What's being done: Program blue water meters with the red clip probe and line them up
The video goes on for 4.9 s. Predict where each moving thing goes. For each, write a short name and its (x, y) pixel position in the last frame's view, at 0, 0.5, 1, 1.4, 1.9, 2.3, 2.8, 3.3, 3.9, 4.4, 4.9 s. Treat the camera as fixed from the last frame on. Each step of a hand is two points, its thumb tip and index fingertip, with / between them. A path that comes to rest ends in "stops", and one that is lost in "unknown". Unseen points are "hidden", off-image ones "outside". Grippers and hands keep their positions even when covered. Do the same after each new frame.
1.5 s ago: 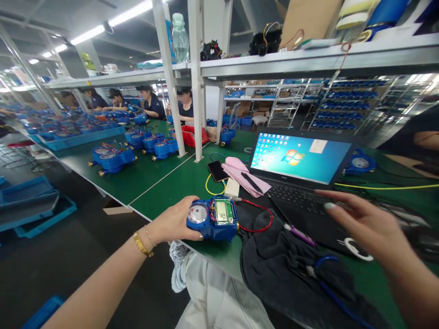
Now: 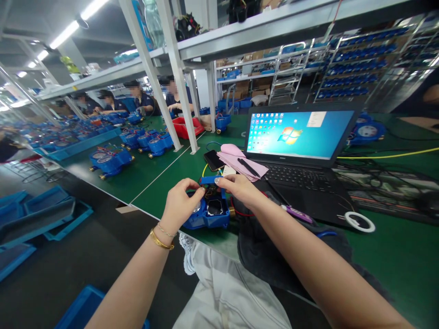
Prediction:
LCD circuit board module in blue tray: (211, 182) (215, 179) (215, 180) (217, 183) (224, 183) (224, 183) (223, 182) (227, 180) (225, 180) (216, 184) (211, 186)
left hand: (202, 189)/(200, 192) (198, 190)/(199, 192) (200, 190)/(201, 193) (197, 187)/(197, 190) (204, 194)/(206, 194) (198, 190)/(201, 188) (214, 203)/(214, 188) (201, 189)/(203, 188) (203, 191)/(206, 188) (192, 194)/(191, 196) (189, 198)/(188, 201)
right hand: (214, 181)/(217, 187) (218, 175)/(221, 186) (219, 175)/(222, 186) (220, 179)/(223, 188) (224, 181)/(226, 185) (226, 182)/(225, 183) (224, 179)/(224, 185) (227, 177)/(227, 185) (227, 175)/(224, 180) (221, 182)/(214, 182) (217, 190)/(210, 181)

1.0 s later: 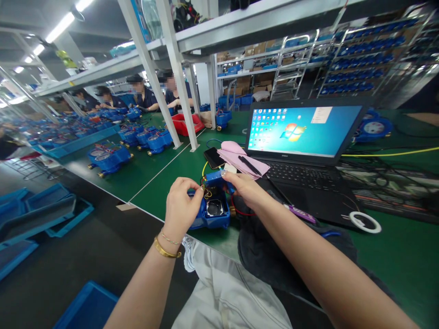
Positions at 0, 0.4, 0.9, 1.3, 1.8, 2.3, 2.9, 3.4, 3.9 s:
blue water meter: (208, 211) (206, 213) (206, 213) (206, 213) (206, 216) (203, 214) (204, 214) (198, 212) (198, 212)
LCD circuit board module in blue tray: (215, 178) (217, 182) (224, 181) (225, 181) (224, 181) (228, 178) (226, 178) (216, 183) (211, 185)
left hand: (199, 188)/(200, 192) (196, 186)/(196, 189) (204, 193)/(206, 193) (198, 189)/(201, 187) (214, 202)/(214, 186) (201, 188)/(203, 187) (202, 190)/(206, 187) (191, 193)/(190, 196) (188, 198)/(187, 200)
right hand: (220, 173)/(222, 185) (220, 178)/(223, 187) (225, 180)/(226, 183) (226, 181)/(226, 182) (225, 178)/(225, 184) (228, 176)/(227, 183) (227, 173)/(224, 179) (221, 181)/(214, 180) (217, 189)/(209, 179)

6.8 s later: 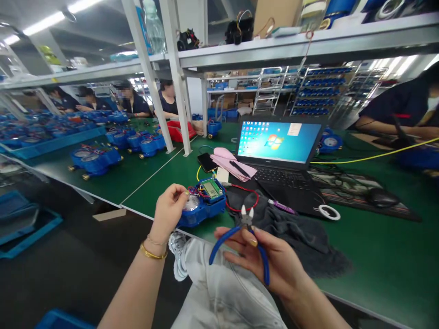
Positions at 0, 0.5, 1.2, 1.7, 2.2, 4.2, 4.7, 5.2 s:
blue-handled cutting pliers: (244, 234) (202, 230) (196, 219) (196, 221) (280, 230) (296, 236) stops
red-cabled clip probe: (227, 185) (227, 185) (227, 185) (227, 185) (227, 185) hidden hidden (241, 160)
left hand: (189, 194)/(186, 196) (190, 194)/(187, 196) (189, 192)/(186, 193) (191, 192)/(186, 192) (206, 196)/(195, 181) unknown
right hand: (250, 230)/(255, 249) (210, 216)/(206, 241) (198, 210)/(200, 225) (196, 211)/(202, 227) (284, 244)/(287, 241) unknown

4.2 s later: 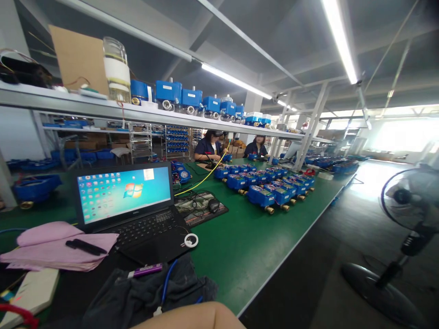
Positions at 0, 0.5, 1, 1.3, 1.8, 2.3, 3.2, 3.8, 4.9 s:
red-cabled clip probe: hidden hidden hidden hidden outside (118, 274) (123, 271) (124, 274) (127, 272)
purple lighter: (145, 271) (145, 271) (145, 271) (145, 271) (145, 271) (141, 278) (159, 260) (157, 266) (155, 265)

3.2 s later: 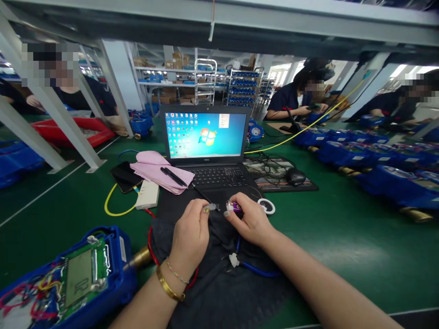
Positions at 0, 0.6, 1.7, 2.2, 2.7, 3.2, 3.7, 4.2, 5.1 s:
red-cabled clip probe: (211, 208) (214, 210) (215, 210) (214, 210) (210, 207) (217, 214) (218, 216) (217, 216) hidden
purple lighter: (235, 207) (232, 212) (231, 211) (231, 216) (233, 219) (238, 208) (235, 211) (233, 215) (213, 209)
left hand: (205, 208)/(211, 209) (208, 210)/(214, 210) (208, 210)/(214, 210) (207, 210)/(213, 210) (202, 208)/(208, 207) (210, 214)/(215, 216) (213, 216)/(217, 220) (214, 217)/(217, 222) unknown
right hand: (226, 209)/(229, 208) (228, 215)/(227, 216) (226, 213)/(227, 217) (226, 217)/(226, 220) (223, 225)/(221, 226) (227, 213)/(229, 216) (223, 221)/(222, 216) (226, 221)/(230, 223) (225, 220)/(211, 194)

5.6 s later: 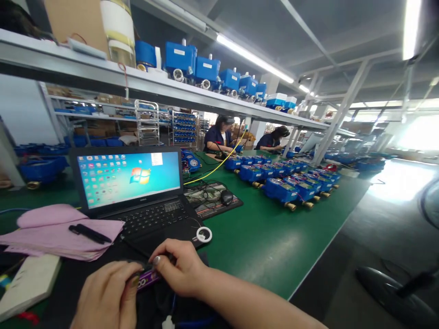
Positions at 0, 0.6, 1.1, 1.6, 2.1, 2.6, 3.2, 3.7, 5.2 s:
red-cabled clip probe: hidden (152, 293) (151, 295) (156, 290) outside hidden hidden hidden hidden
purple lighter: (147, 278) (137, 294) (127, 312) stops
right hand: (156, 260)/(151, 265) (151, 300)/(144, 295) (142, 321)/(146, 300) (148, 299)/(148, 285) outside unknown

